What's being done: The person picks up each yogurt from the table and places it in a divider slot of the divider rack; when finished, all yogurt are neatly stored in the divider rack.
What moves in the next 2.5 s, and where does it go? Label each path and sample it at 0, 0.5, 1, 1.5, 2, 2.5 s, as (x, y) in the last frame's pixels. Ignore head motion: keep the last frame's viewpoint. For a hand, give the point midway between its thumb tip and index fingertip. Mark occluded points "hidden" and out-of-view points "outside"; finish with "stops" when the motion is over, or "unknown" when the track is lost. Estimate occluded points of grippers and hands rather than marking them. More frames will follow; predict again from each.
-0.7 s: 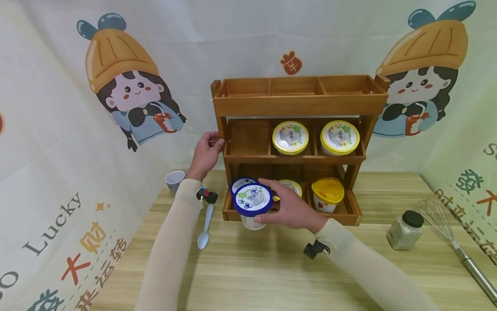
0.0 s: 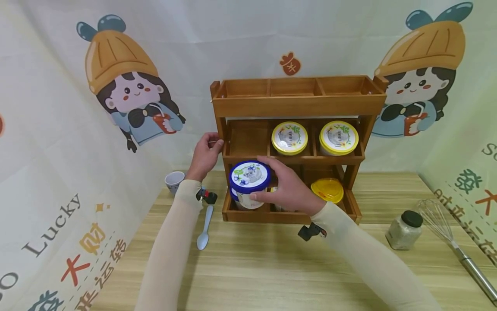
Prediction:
yogurt cup with blue lid: (250, 182) (249, 157) (246, 141) (243, 133) (243, 138) (242, 140)
right hand: (248, 174) (246, 151) (244, 138) (240, 133) (240, 139) (241, 138)

